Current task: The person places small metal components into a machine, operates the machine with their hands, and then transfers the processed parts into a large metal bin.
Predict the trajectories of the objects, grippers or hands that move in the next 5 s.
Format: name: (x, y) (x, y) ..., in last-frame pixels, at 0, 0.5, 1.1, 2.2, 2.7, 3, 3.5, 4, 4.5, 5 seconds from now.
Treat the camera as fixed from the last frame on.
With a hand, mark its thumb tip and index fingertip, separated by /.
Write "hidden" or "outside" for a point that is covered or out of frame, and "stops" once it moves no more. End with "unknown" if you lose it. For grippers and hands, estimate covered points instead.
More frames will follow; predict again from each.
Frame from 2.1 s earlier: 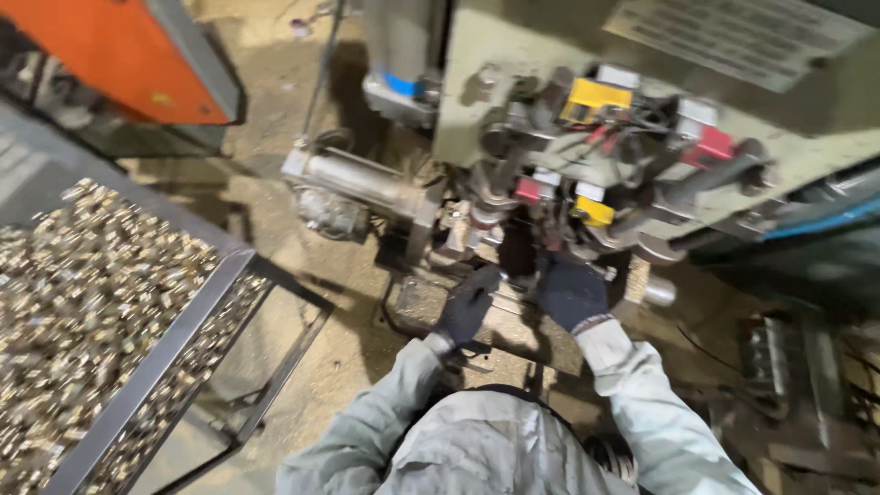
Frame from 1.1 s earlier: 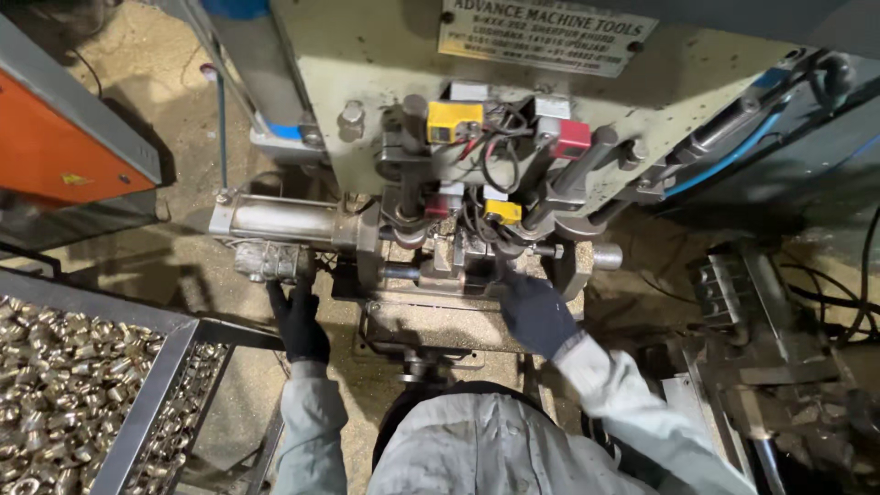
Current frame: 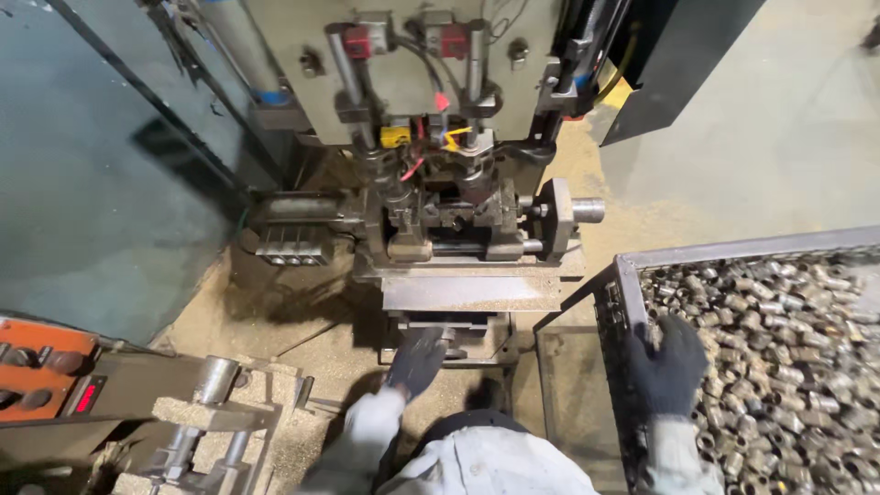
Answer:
small brass fitting: hidden hidden hidden hidden (662, 259) (586, 258) (532, 268) hidden hidden hidden
left hand: (444, 344)/(442, 326) (461, 229)/(443, 216) (441, 241)/(428, 237) (477, 301)/(471, 286) (516, 279)/(511, 260) (562, 266)/(559, 239) (526, 276)/(521, 259) (462, 218)/(457, 213) (469, 222)/(474, 213) (478, 216)/(474, 208)
right hand: (631, 334)/(661, 318) (631, 369)/(664, 343) (627, 355)/(650, 328) (635, 286)/(623, 261) (662, 268)/(671, 255) (591, 266)/(601, 240) (537, 277)/(546, 256) (508, 302)/(510, 289) (503, 307)/(503, 293) (512, 298)/(513, 286)

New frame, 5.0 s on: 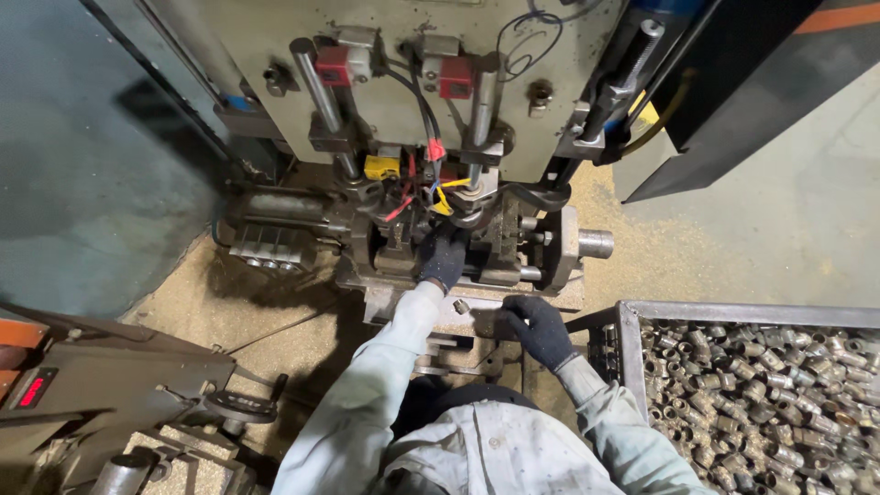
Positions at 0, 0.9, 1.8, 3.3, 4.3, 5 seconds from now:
small brass fitting: (461, 307) hidden hidden hidden hidden (331, 483)
left hand: (467, 231)/(463, 222) (471, 268)/(471, 262) (312, 272)/(308, 272) (470, 262)/(464, 267) (442, 361)/(444, 347) (350, 471)/(354, 456)
right hand: (506, 316)/(507, 303) (471, 240)/(487, 221) (475, 232)/(478, 222) (520, 289)/(540, 258) (456, 355)/(451, 334) (350, 468)/(335, 452)

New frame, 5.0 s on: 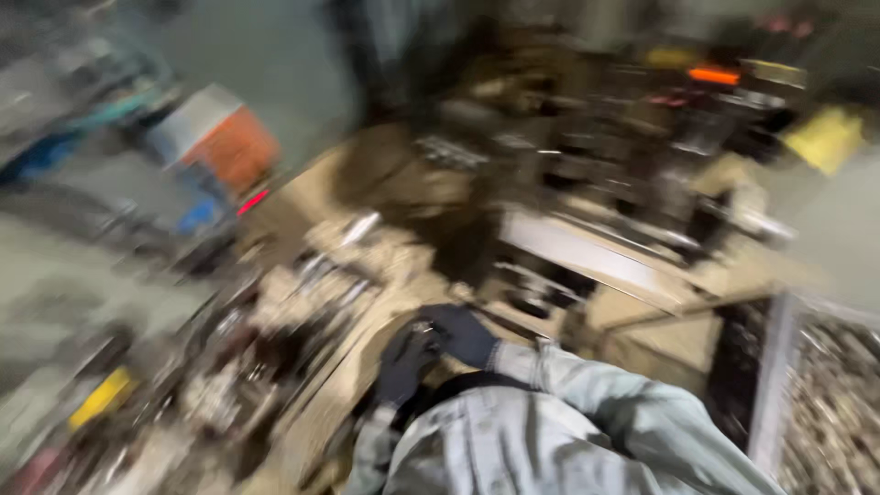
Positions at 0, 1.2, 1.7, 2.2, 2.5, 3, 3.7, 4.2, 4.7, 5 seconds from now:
left hand: (422, 336)/(428, 328) (299, 459)/(302, 449) (329, 437)/(325, 427) (263, 326)/(256, 322) (267, 319)/(272, 316) (284, 322)/(274, 312) (291, 357)/(264, 342) (206, 494)/outside outside outside
right hand: (427, 332)/(420, 314) (272, 365)/(275, 350) (320, 412)/(301, 399) (347, 410)/(326, 397) (373, 387)/(362, 374) (299, 360)/(286, 346) (265, 340)/(254, 331) (275, 340)/(258, 328) (274, 338)/(271, 330) (355, 373)/(355, 365)

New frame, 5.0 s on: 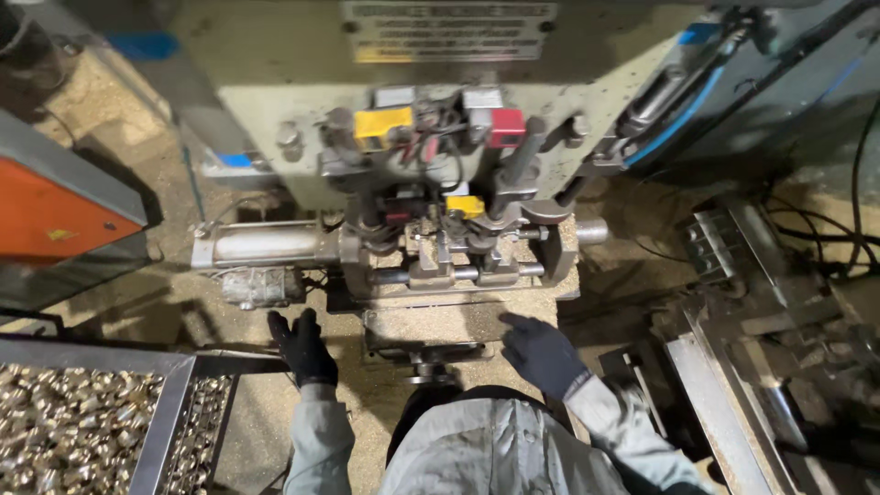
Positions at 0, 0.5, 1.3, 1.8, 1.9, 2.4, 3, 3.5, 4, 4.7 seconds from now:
small brass fitting: hidden hidden hidden hidden hidden (840, 470) (844, 460) (831, 459) outside outside
left hand: (309, 313)/(274, 309) (514, 378)/(519, 358) (764, 384)/(750, 364) (740, 371)/(717, 357) (746, 375)/(725, 362) (759, 420)/(754, 410) (750, 422)/(757, 418) (726, 429)/(756, 410) outside/(790, 479) (716, 481)/(713, 471)
right hand: (507, 351)/(511, 345) (627, 441)/(634, 437) outside outside outside outside outside outside outside outside

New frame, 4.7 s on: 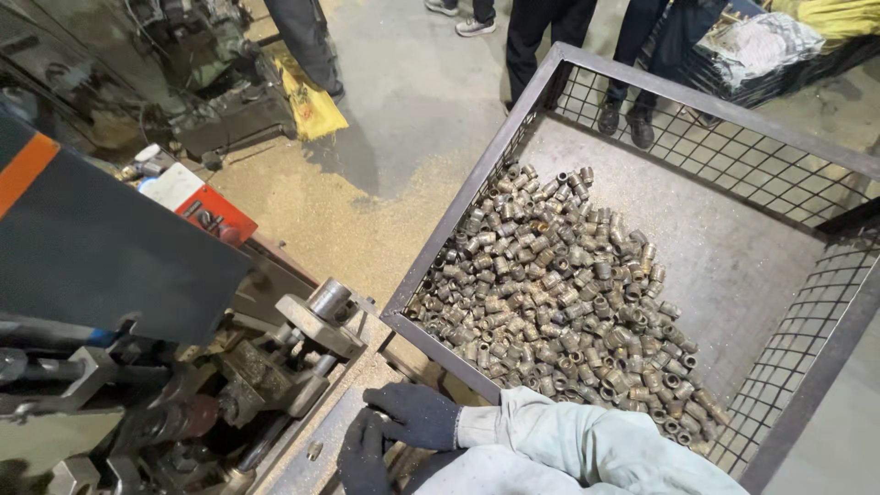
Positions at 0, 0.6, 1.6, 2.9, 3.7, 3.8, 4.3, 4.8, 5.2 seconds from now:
small brass fitting: (397, 402) (370, 423) hidden hidden (307, 385) (299, 376) hidden hidden hidden
left hand: (375, 420)/(370, 409) (365, 428)/(356, 416) (368, 428)/(366, 418) (377, 445)/(362, 451) (311, 394)/(305, 382) (304, 382)/(301, 375) (325, 368)/(318, 360) (335, 358)/(335, 360) (338, 359)/(335, 358)
right hand: (376, 427)/(370, 405) (375, 430)/(367, 407) (394, 480)/(374, 450) (390, 485)/(369, 460) (439, 427)/(433, 404) (440, 429)/(434, 407) (443, 419)/(437, 399) (358, 376)/(355, 352) (297, 357)/(287, 328)

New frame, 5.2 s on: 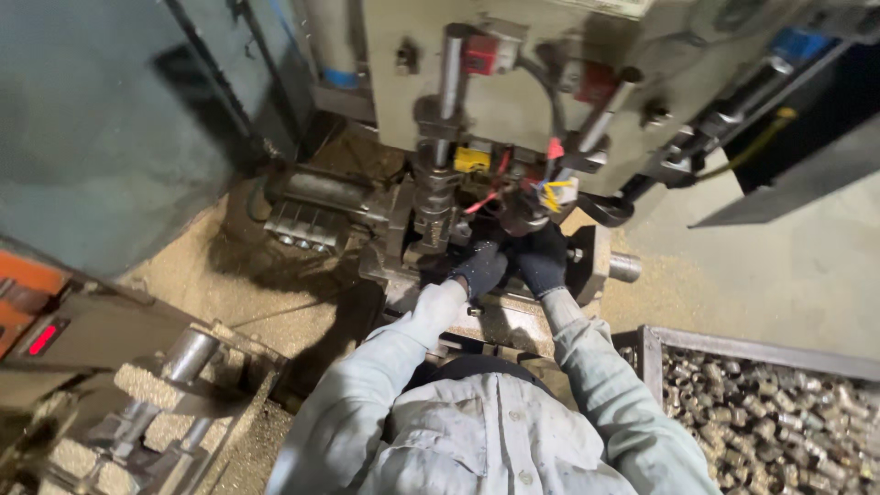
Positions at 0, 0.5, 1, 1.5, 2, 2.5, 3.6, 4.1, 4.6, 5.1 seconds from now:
left hand: (501, 266)/(499, 264) (450, 301)/(445, 287) (326, 263)/(291, 251) (320, 272)/(296, 253) (443, 279)/(433, 259) (455, 309)/(443, 287) (307, 246)/(293, 250) (290, 263)/(267, 246) (289, 274)/(274, 241) (292, 264)/(264, 245)
right hand: (509, 241)/(523, 215) (508, 253)/(528, 253) (495, 247)/(499, 237) (516, 255)/(548, 225) (577, 313)/(606, 290) (528, 353)/(539, 328) (512, 373)/(519, 350) (504, 374)/(507, 352) (526, 368)/(534, 346) (589, 342)/(601, 328)

